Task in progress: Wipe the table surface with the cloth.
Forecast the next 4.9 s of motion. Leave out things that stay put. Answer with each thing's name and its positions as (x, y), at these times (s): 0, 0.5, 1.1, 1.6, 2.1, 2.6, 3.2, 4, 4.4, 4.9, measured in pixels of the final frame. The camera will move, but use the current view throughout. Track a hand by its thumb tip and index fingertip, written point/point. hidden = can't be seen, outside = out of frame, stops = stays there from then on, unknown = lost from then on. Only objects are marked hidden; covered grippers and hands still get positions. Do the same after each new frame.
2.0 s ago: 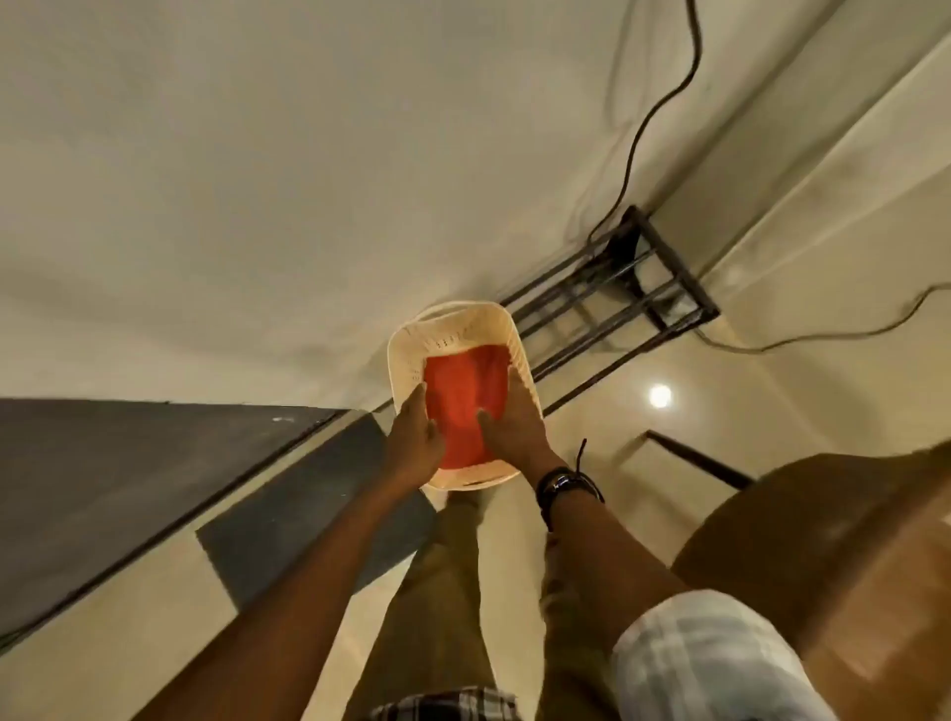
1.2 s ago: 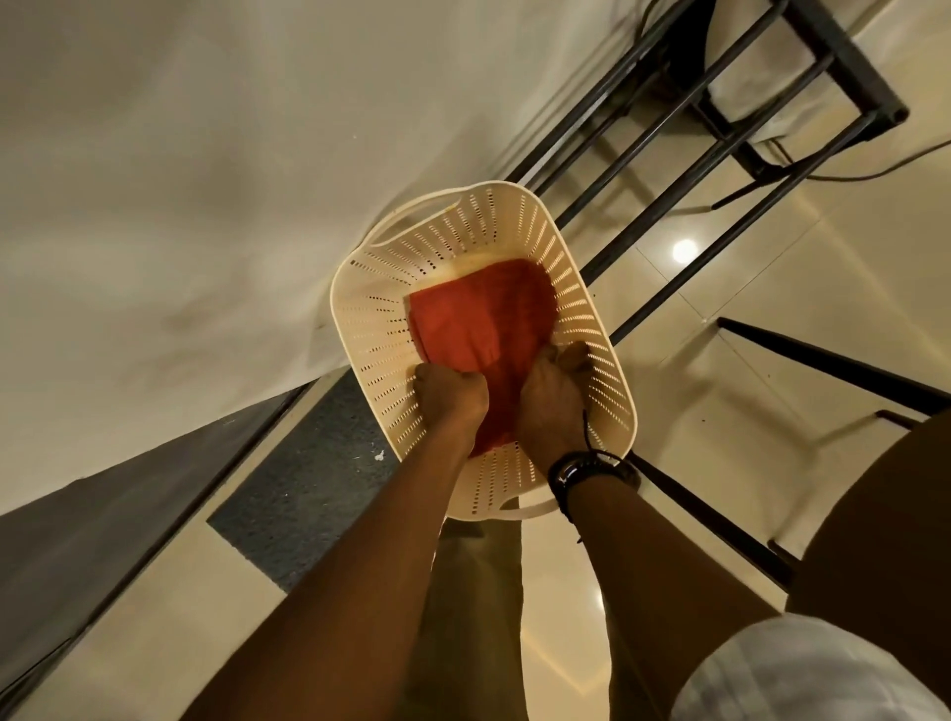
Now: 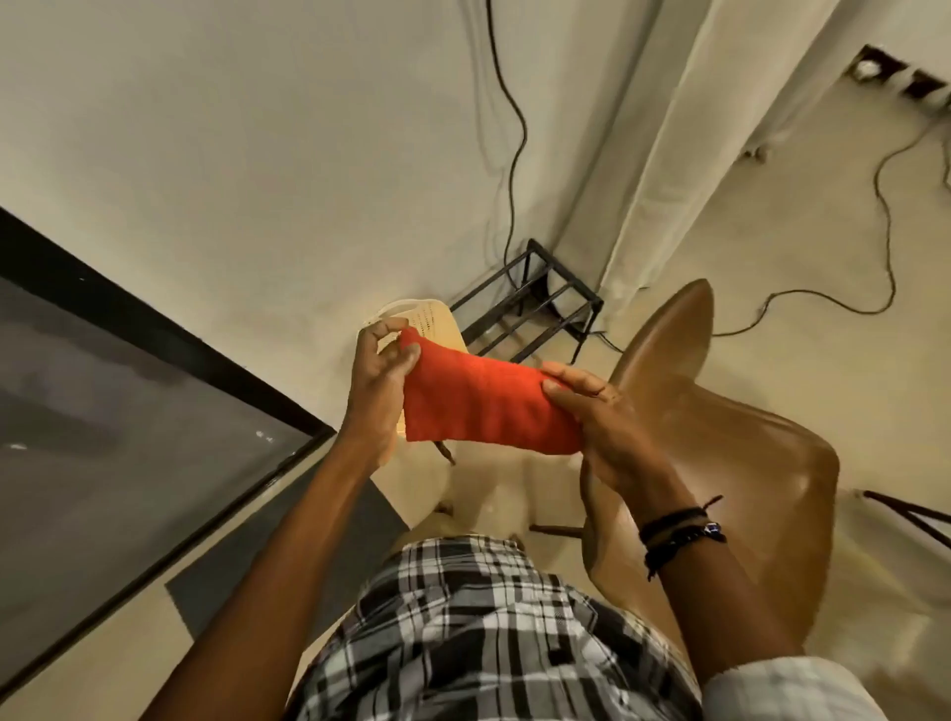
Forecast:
red cloth: (487, 400) (579, 505) outside outside outside outside outside outside outside outside
left hand: (413, 343)/(407, 319) (535, 496)/(570, 429) (710, 710)/(702, 702) outside outside outside outside outside outside outside
right hand: (543, 383)/(538, 363) (584, 555)/(623, 503) outside outside outside outside outside outside outside outside

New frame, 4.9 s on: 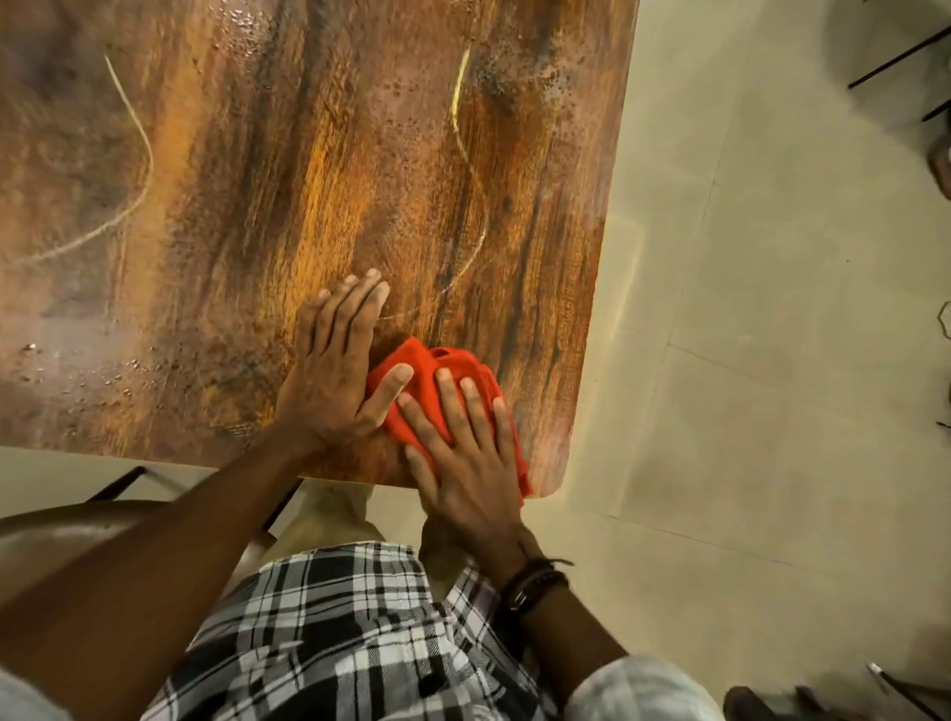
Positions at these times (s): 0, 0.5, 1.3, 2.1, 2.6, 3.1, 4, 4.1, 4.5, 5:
red cloth: (450, 416) (480, 294) (517, 362) (598, 74) (500, 244) (502, 50) (582, 75) (563, 106) (548, 300) (496, 345)
left hand: (408, 358)/(377, 285) (414, 363)/(375, 285) (419, 319)/(394, 255) (420, 151)/(400, 86) (416, 142)/(400, 89) (403, 142)/(400, 89) stops
right hand: (414, 449)/(417, 391) (433, 306)/(444, 257) (469, 371)/(479, 323) (561, 59)/(593, 27) (456, 255)/(474, 201) (462, 32)/outside (548, 64)/(572, 25) (526, 101)/(548, 61) (525, 308)/(541, 258) (440, 369)/(455, 319)

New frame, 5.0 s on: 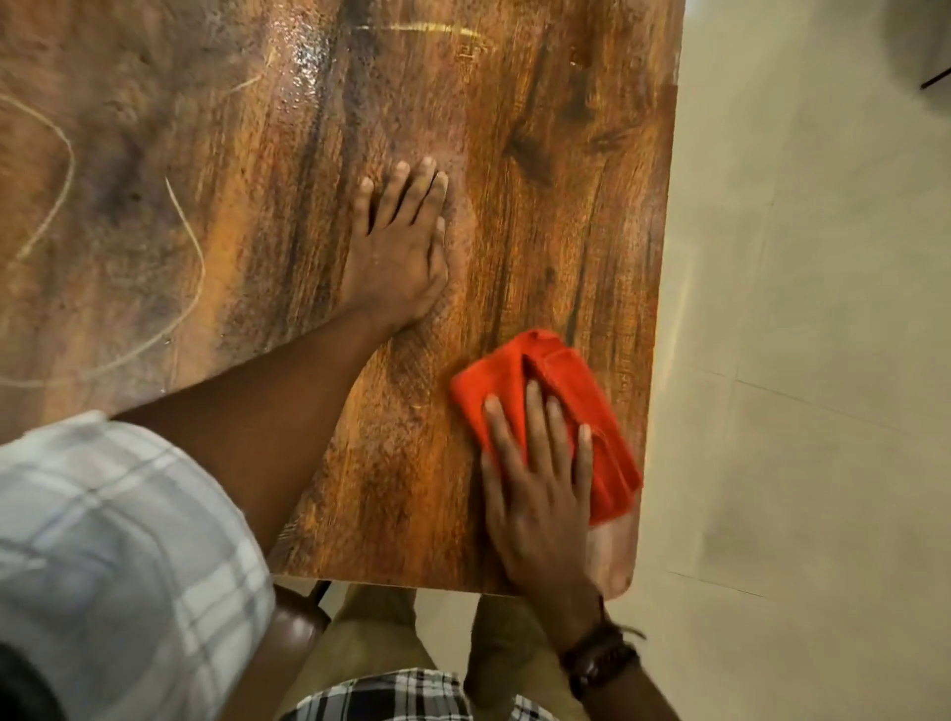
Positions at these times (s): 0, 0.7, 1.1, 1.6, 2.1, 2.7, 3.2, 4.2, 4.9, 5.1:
red cloth: (547, 428) (612, 329) (614, 343) (636, 99) (613, 11) outside outside (619, 92) (539, 200) (545, 123)
left hand: (436, 228)/(435, 174) (437, 222)/(433, 167) (451, 183)/(429, 161) (456, 164)/(439, 107) (461, 164)/(447, 108) (458, 160)/(444, 109) stops
right hand: (487, 457)/(501, 401) (574, 325)/(606, 278) (574, 355)/(604, 301) (605, 94)/(628, 53) (569, 18)/outside outside outside (574, 79)/(604, 39) (492, 197)/(521, 150) (499, 113)/(534, 71)

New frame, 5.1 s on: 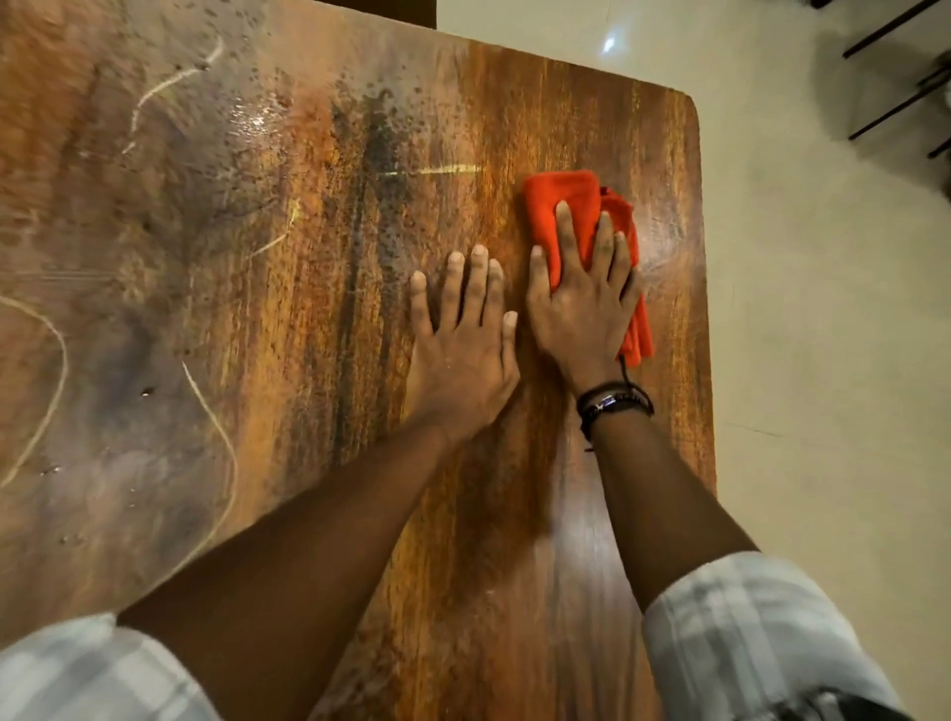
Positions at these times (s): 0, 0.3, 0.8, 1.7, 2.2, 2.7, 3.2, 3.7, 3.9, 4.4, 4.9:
red cloth: (587, 268) (574, 322) (516, 417) (517, 460) (482, 632) (662, 718) (451, 643) (449, 697) (449, 616) (448, 433) (444, 513)
left hand: (505, 316)/(487, 258) (471, 375)/(452, 316) (408, 472)/(394, 402) (403, 473)/(394, 403) (393, 479)/(396, 409) (391, 480)/(393, 413) (377, 469)/(364, 402) (336, 399)/(322, 348) (340, 395)/(323, 332) (334, 394)/(327, 333) (333, 389)/(327, 330)
right hand: (539, 260)/(570, 215) (520, 321)/(553, 274) (459, 418)/(492, 359) (461, 462)/(496, 399) (427, 649)/(457, 575) (601, 696)/(644, 638) (376, 639)/(428, 572) (368, 718)/(427, 630) (373, 606)/(428, 530) (384, 434)/(428, 372) (379, 510)/(423, 446)

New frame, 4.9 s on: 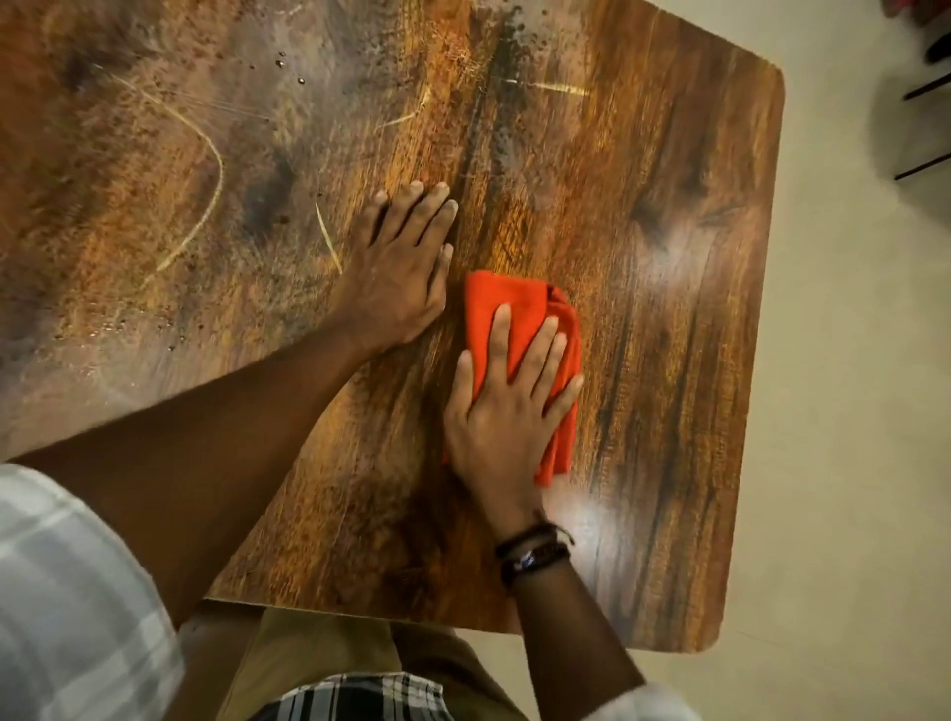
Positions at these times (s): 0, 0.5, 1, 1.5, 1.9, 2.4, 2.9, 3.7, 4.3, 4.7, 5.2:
red cloth: (519, 375) (579, 155) (595, 164) (536, 46) (590, 81) (513, 207) (501, 129) (450, 346) (420, 407) (425, 408) (412, 492)
left hand: (444, 248)/(442, 200) (446, 246)/(427, 187) (427, 222)/(397, 169) (430, 229)/(403, 174) (431, 224)/(403, 169) (424, 228)/(406, 174) (423, 235)/(404, 174) (340, 348)/(339, 276) (335, 352)/(336, 282) stops
right hand: (464, 362)/(509, 316) (538, 141)/(570, 101) (564, 143)/(597, 103) (495, 34)/outside (562, 60)/(592, 24) (464, 211)/(478, 158) (457, 116)/(479, 77) (401, 335)/(442, 282) (370, 407)/(411, 354) (369, 385)/(421, 343) (357, 500)/(401, 439)

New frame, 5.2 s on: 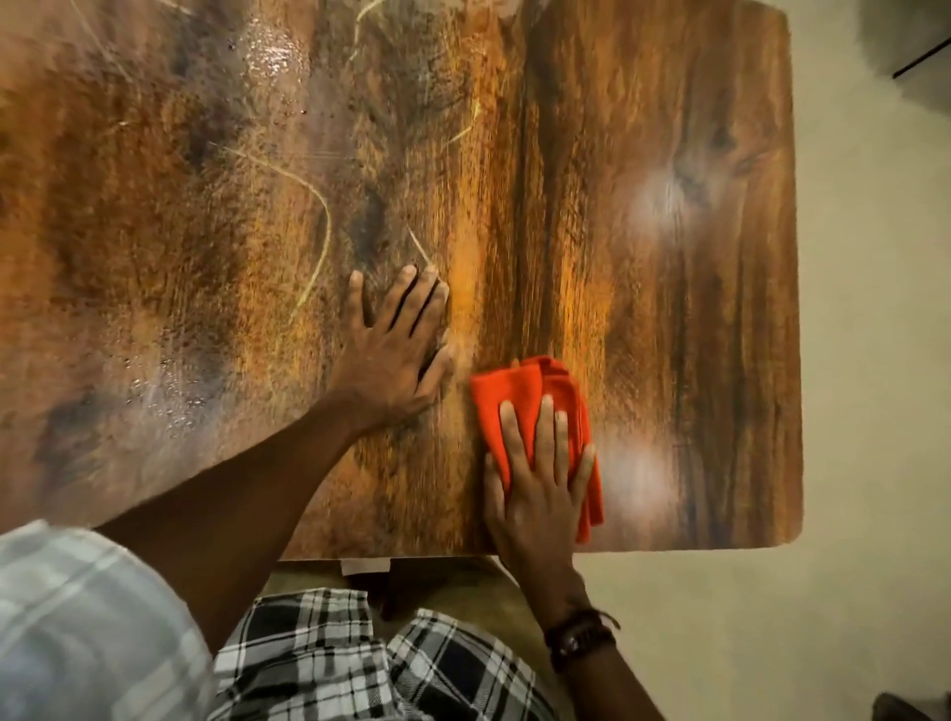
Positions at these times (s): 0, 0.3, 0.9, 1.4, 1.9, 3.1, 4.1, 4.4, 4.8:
red cloth: (536, 449) (515, 391) (579, 493) (420, 479) (465, 253) (471, 103) (403, 1) (537, 46) outside
left hand: (448, 346)/(437, 285) (449, 341)/(436, 282) (436, 349)/(437, 297) (358, 308)/(360, 258) (358, 312)/(363, 261) (363, 134)/(352, 91) (356, 128)/(338, 89) stops
right hand: (493, 463)/(517, 409) (468, 386)/(497, 339) (548, 485)/(577, 444) (366, 478)/(404, 429) (417, 246)/(447, 207) (425, 97)/(447, 48) outside (519, 25)/outside outside

